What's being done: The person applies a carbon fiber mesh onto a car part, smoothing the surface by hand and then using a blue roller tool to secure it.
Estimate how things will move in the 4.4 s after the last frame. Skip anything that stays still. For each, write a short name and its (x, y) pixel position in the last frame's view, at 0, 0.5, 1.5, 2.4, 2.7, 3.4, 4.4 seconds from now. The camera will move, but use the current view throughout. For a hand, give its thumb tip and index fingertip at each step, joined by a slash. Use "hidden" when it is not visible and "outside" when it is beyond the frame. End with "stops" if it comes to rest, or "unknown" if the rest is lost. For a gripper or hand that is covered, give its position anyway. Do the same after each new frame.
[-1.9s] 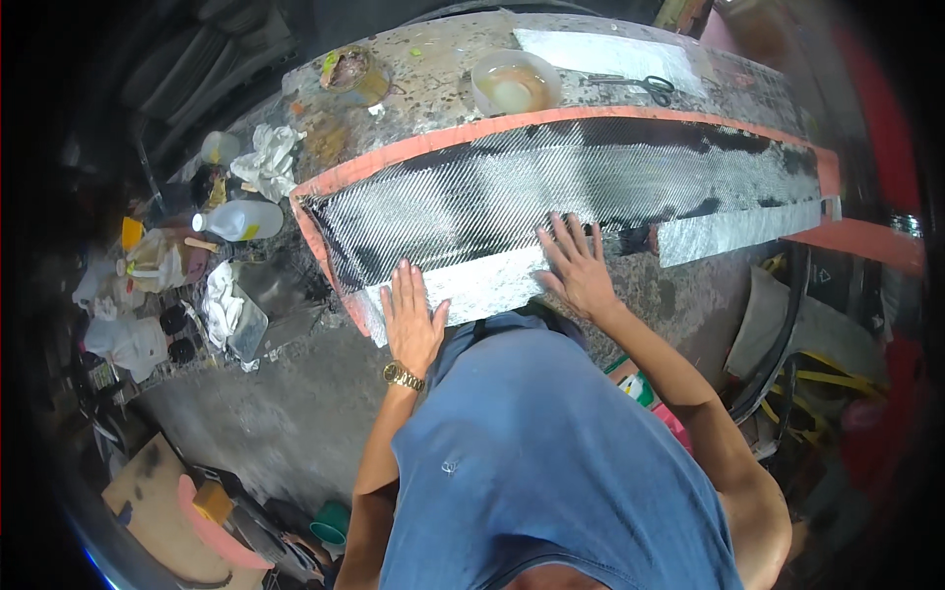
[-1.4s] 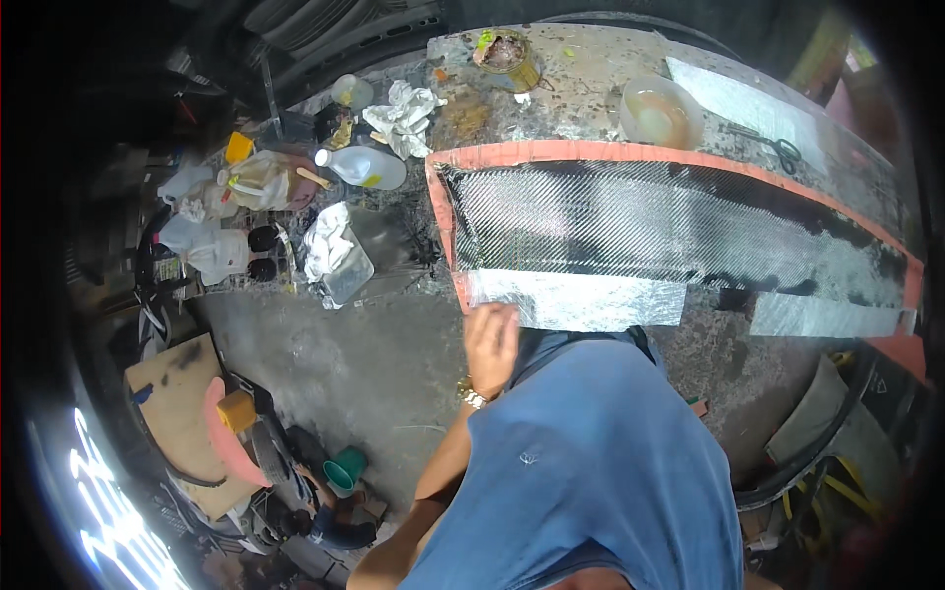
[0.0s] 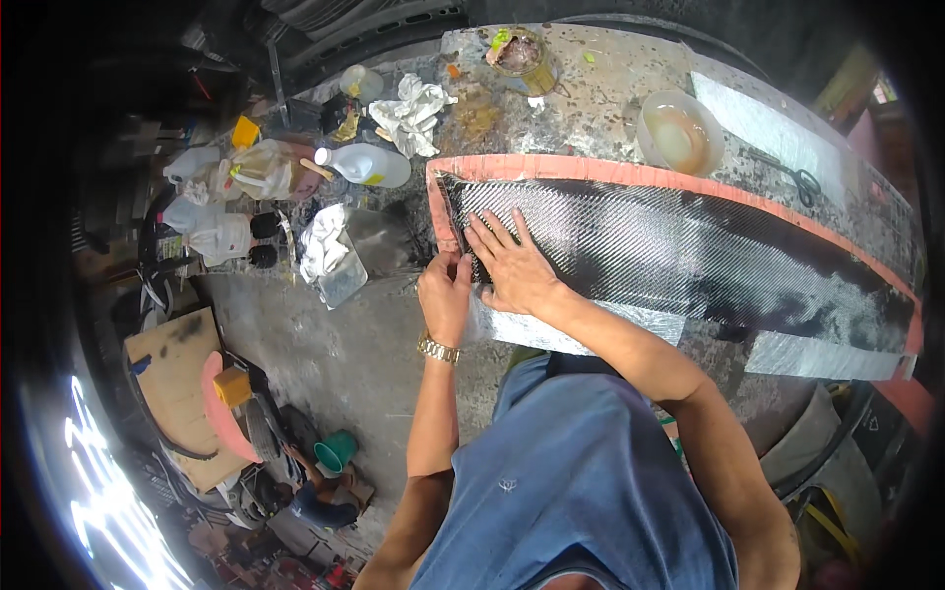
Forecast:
carbon fiber mesh sheet: (703, 252) (705, 254) (699, 256) (697, 257) (721, 256) (736, 261) (720, 268)
left hand: (466, 259)/(460, 268) (465, 258)/(456, 269) (452, 239)/(446, 247) (457, 228)/(452, 219) (556, 249)/(539, 209) (665, 312)/(674, 268) (662, 266)/(652, 225)
right hand: (487, 291)/(474, 230) (482, 287)/(471, 233) (489, 290)/(485, 241) (495, 279)/(487, 233) (581, 297)/(582, 252) (748, 327)/(769, 292) (689, 209)/(685, 185)

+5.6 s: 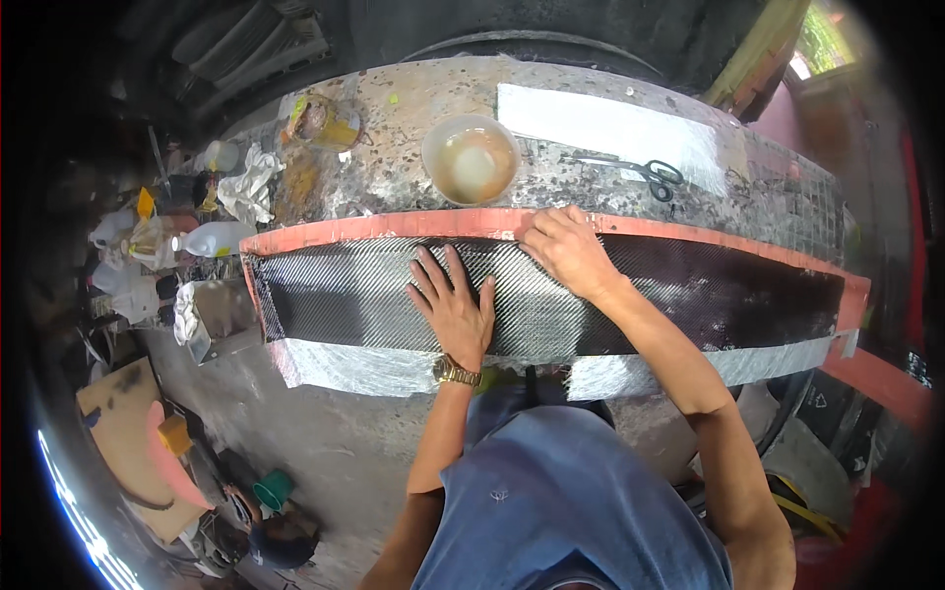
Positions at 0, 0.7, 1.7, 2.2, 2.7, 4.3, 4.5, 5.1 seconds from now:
carbon fiber mesh sheet: (546, 298) (562, 296) (585, 296) (598, 299) (587, 301) (651, 290) (667, 280) (715, 291)
left hand: (490, 277)/(447, 246) (544, 278)/(503, 246) unknown
right hand: (527, 249)/(527, 241) (568, 253)/(568, 245) (612, 249)/(616, 242) (630, 245)/(635, 238) (640, 309)/(641, 282) (829, 281)/(825, 275) (845, 290)/(840, 282) (834, 281)/(831, 276)

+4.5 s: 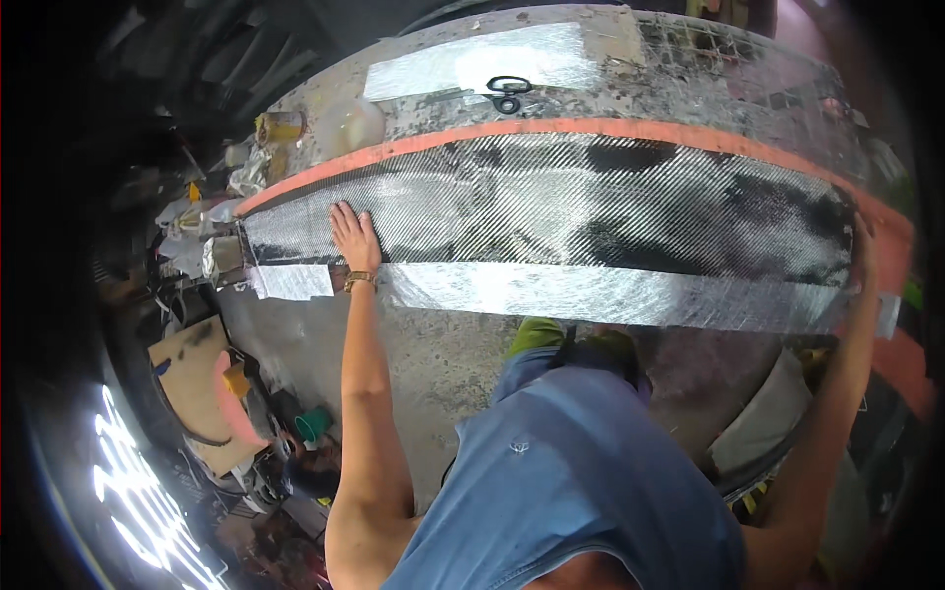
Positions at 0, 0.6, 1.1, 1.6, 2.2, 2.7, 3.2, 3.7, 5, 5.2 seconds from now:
carbon fiber mesh sheet: (495, 199) (569, 202) (576, 202) (502, 208) (500, 204) (505, 201) (563, 196) (550, 202) (532, 207) (529, 205)
left hand: (363, 215)/(338, 202) (349, 229)/(324, 219) (356, 226)/(332, 216) (383, 233)/(358, 216) (390, 226)/(364, 210) (389, 224)/(364, 207) (531, 245)/(525, 206) (595, 189)/(599, 154) (612, 146)/(606, 141) (615, 145)/(609, 140)
right hand: (859, 213)/(854, 204) (838, 197)/(836, 194) (832, 196)/(830, 195) (840, 256)/(834, 253) (839, 258)/(837, 254) (837, 259)/(835, 260) (834, 258)/(830, 259) (799, 208)/(804, 195) (702, 156)/(704, 146) (715, 162)/(718, 154)

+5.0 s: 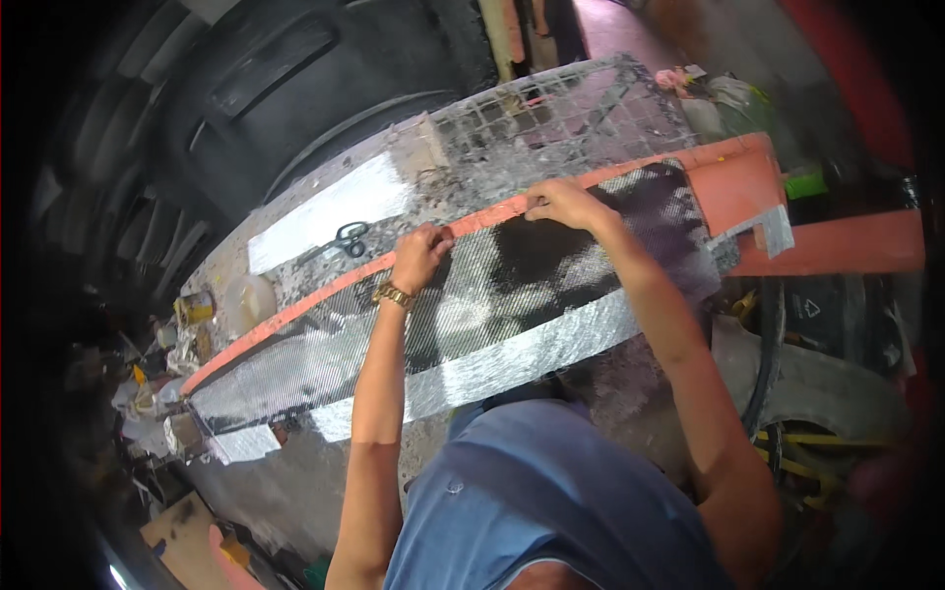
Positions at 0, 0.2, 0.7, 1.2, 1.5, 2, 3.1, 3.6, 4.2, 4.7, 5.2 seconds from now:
carbon fiber mesh sheet: (402, 322) (398, 320) (394, 320) (419, 308) (368, 333) (395, 319) (367, 330) (379, 330) (399, 316) (387, 324) (387, 327)
left hand: (451, 244)/(446, 241) (452, 243)/(447, 240) (436, 251)/(430, 246) (390, 267)/(385, 258) (304, 313)/(301, 308) (326, 350)/(304, 335) (327, 343)/(301, 331) (332, 341)/(304, 333) (354, 353)/(330, 348) (332, 396)/(311, 394) unknown
right hand: (530, 217)/(531, 206) (542, 216)/(545, 206) (553, 212)/(558, 203) (693, 181)/(684, 173) (704, 191)/(701, 189) (733, 184)/(730, 183) (722, 189)/(715, 192) (708, 202)/(702, 200) (682, 200)/(672, 196) (710, 224)/(706, 228) (709, 226)/(706, 233)

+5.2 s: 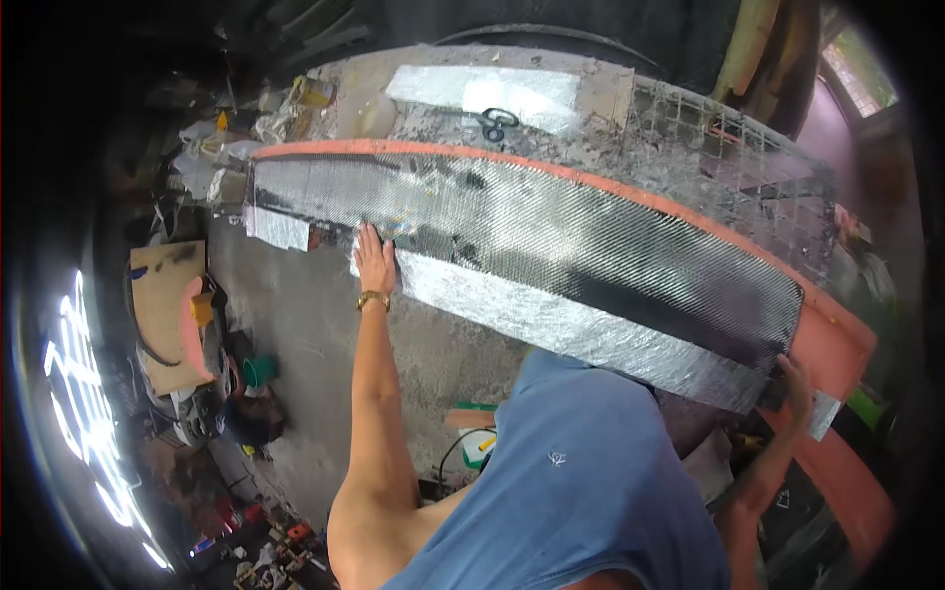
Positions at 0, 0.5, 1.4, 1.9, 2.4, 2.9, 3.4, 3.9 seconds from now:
carbon fiber mesh sheet: (472, 214) (525, 224) (535, 226) (461, 217) (449, 203) (459, 204) (459, 210) (434, 206)
right hand: (782, 359)/(775, 362) (779, 343)/(775, 345) (791, 298)/(788, 292) (798, 307)/(795, 314) (656, 213)/(660, 203) (538, 183)/(539, 170) (537, 182)/(538, 171) (538, 187)/(545, 180)

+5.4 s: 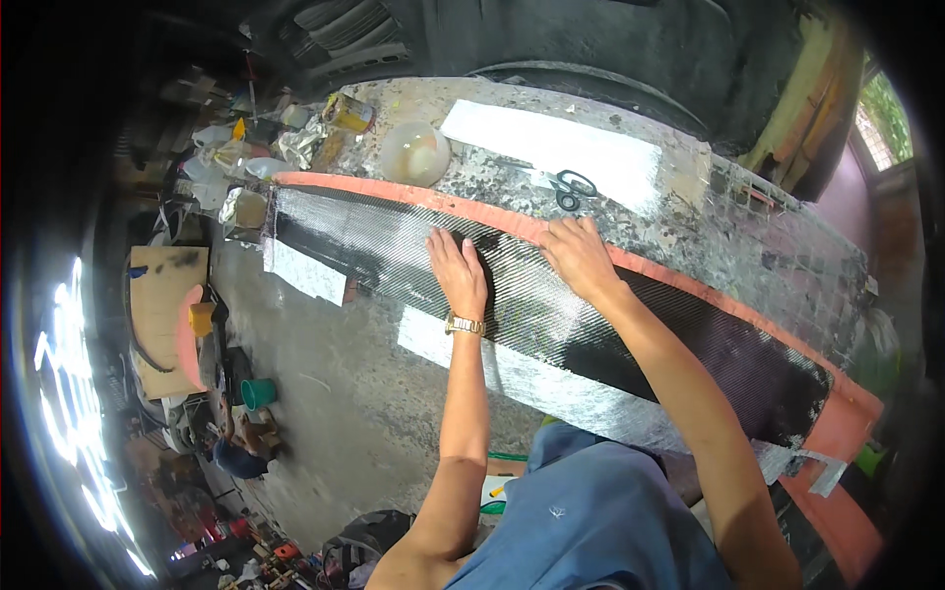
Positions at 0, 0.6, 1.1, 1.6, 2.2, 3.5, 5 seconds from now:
carbon fiber mesh sheet: (495, 283) (503, 287) (515, 289) (527, 291) (531, 294) (533, 302) (606, 322)
left hand: (468, 242)/(445, 228) (524, 259)/(492, 239) (551, 266)/(519, 244) (551, 263)/(518, 240) (596, 280)/(564, 257) (667, 317)/(640, 289) (719, 368)/(714, 333)
right hand: (546, 252)/(545, 246) (558, 252)/(559, 248) (585, 268)/(589, 258) (621, 283)/(631, 277) (659, 301)/(667, 293) (685, 313)/(687, 298) (761, 347)/(768, 331)

